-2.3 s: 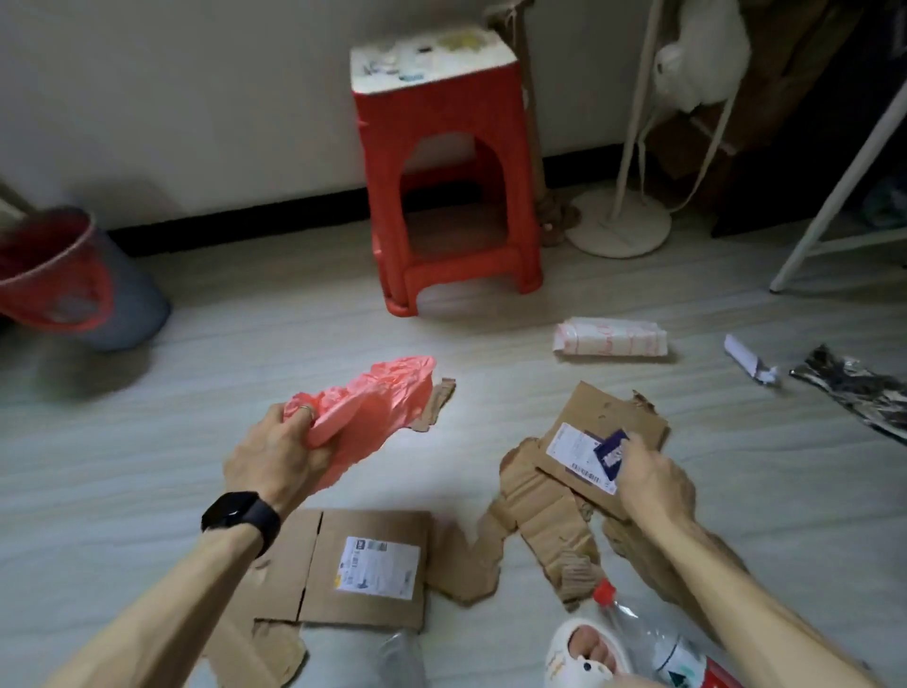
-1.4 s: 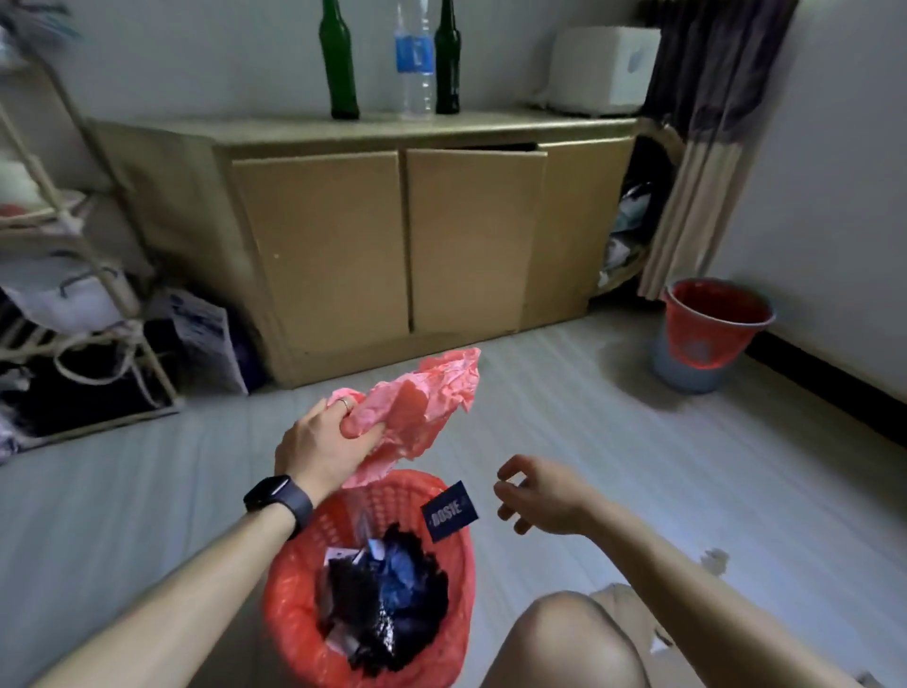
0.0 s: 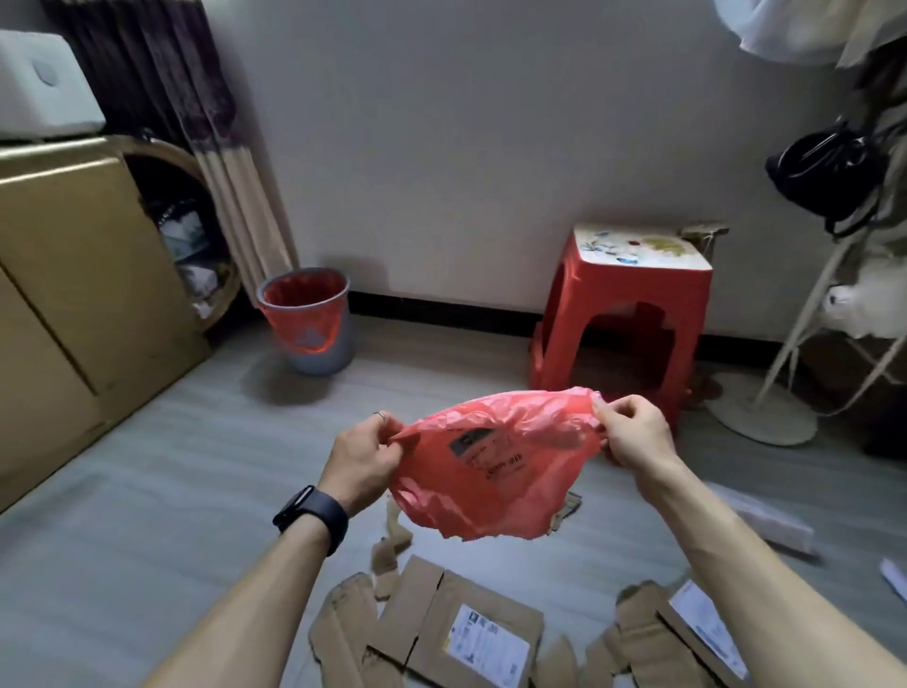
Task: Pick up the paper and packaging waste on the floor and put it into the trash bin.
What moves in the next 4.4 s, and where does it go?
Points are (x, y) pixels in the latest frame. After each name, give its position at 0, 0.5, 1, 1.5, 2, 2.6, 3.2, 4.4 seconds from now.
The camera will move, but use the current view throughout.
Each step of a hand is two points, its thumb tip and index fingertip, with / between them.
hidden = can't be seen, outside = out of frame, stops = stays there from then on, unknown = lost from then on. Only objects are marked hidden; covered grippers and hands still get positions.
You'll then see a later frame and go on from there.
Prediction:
pink plastic mailer bag: (493, 465) (441, 514) (438, 511) (477, 526) (472, 548) (453, 518) (457, 510) (423, 489)
left hand: (410, 437)/(404, 443) (420, 450)/(421, 450) (419, 467)/(416, 455) (368, 474)/(390, 478) (396, 481)/(387, 457) (334, 476)/(360, 478) (361, 458)/(375, 436) (334, 459)/(318, 443)
right hand: (594, 394)/(600, 420) (497, 496)/(504, 418) (484, 498)/(490, 478) (550, 455)/(534, 453) (544, 453)/(535, 461) (552, 458)/(525, 447) (536, 439)/(530, 434) (512, 439)/(508, 427)

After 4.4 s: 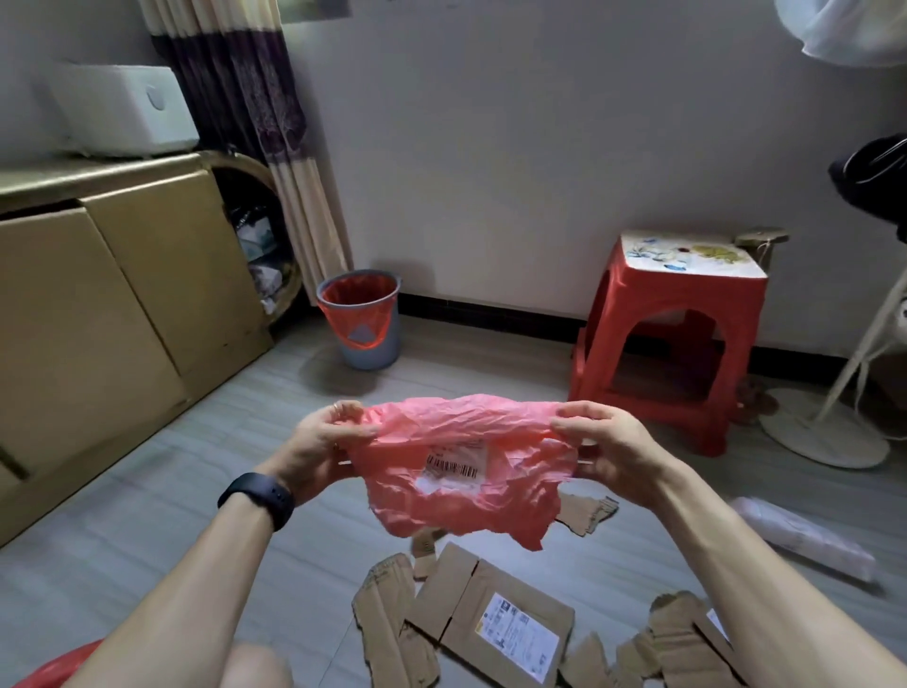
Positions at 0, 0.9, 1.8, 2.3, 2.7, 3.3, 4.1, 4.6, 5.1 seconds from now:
pink plastic mailer bag: (465, 465) (324, 461) (223, 481) (85, 483) outside hidden hidden outside (249, 644)
red mesh trash bin with red liner: (59, 670) (59, 670) (59, 670) (59, 670) (59, 670) outside outside outside (203, 624)
left hand: (389, 432)/(374, 419) (208, 473)/(195, 460) (146, 512)/(139, 521) (118, 476)/(140, 469) outside outside outside outside (262, 582)/(277, 568)
right hand: (548, 426)/(545, 416) (426, 434)/(406, 425) (322, 468)/(303, 448) (120, 524)/(103, 496) (154, 631)/(150, 634) outside outside (190, 638)/(201, 625) (315, 558)/(335, 533)

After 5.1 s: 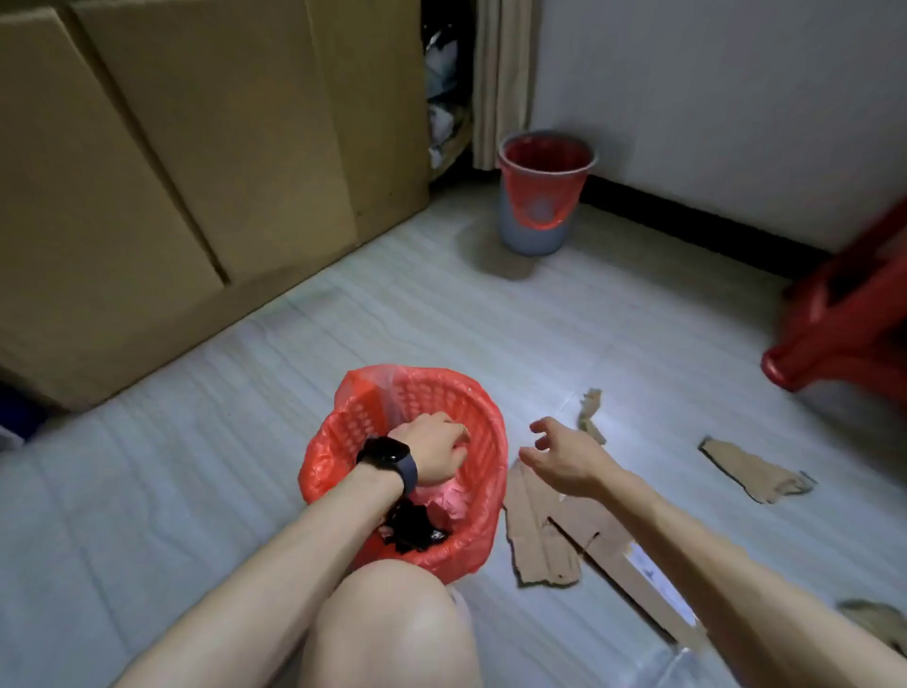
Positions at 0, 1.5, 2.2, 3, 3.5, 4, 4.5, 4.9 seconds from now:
left hand: (463, 450)/(470, 438) outside outside outside outside outside outside outside/(906, 527)
right hand: (520, 447)/(532, 426) outside outside outside outside outside outside outside

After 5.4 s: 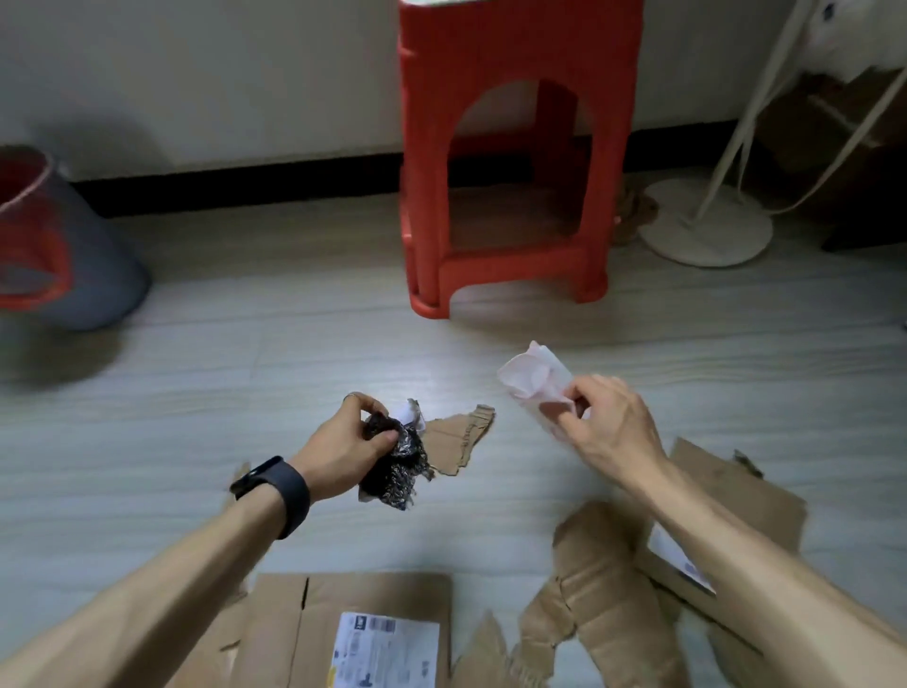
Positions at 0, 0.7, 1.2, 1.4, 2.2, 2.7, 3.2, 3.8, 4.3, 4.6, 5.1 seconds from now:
black bubble wrap scrap: (393, 460) outside hidden hidden hidden hidden hidden hidden hidden hidden hidden
white plastic bag with pink lettering: (541, 386) outside outside outside (295, 637) outside (472, 633) (439, 684) (406, 679) (342, 668) (391, 670)
right hand: (549, 400)/(574, 415) outside outside outside outside/(610, 338) outside (721, 554)/(530, 524) outside outside/(729, 631) outside/(587, 583) outside/(560, 552)

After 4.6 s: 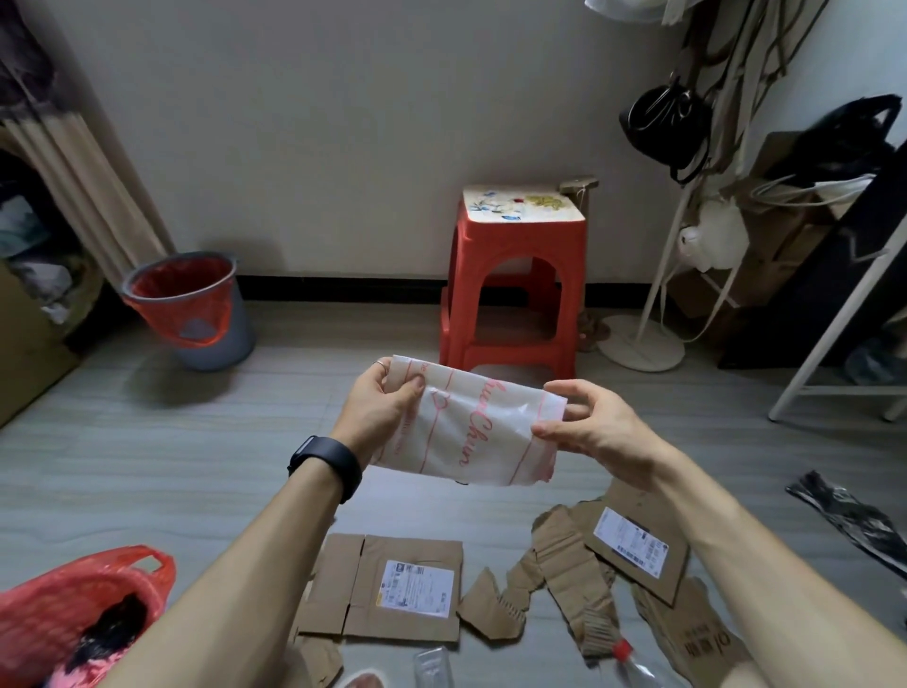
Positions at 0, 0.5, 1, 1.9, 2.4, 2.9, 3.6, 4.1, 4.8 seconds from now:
white plastic bag with pink lettering: (471, 423) (483, 428) (464, 410) (453, 414) (451, 414) (365, 424) (48, 592) outside outside
left hand: (422, 378)/(422, 374) (429, 415)/(430, 382) (405, 367)/(412, 358) (396, 380)/(391, 377) (395, 413)/(399, 391) (302, 410)/(305, 412) outside outside outside
right hand: (533, 430)/(539, 395) (535, 429)/(533, 382) (527, 374)/(539, 365) (509, 378)/(511, 367) (484, 438)/(490, 391) (426, 411)/(446, 431) (139, 542)/(118, 540) (89, 629)/(47, 656) outside

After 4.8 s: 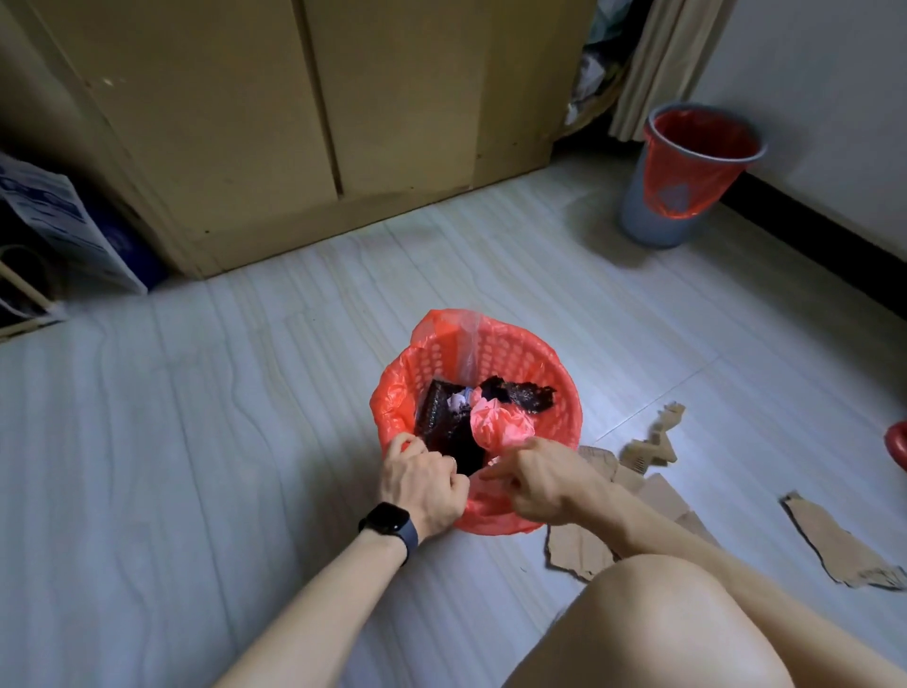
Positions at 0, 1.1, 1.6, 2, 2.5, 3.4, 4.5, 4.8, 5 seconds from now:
left hand: (451, 482)/(436, 498) outside unknown
right hand: (491, 485)/(475, 476) outside unknown

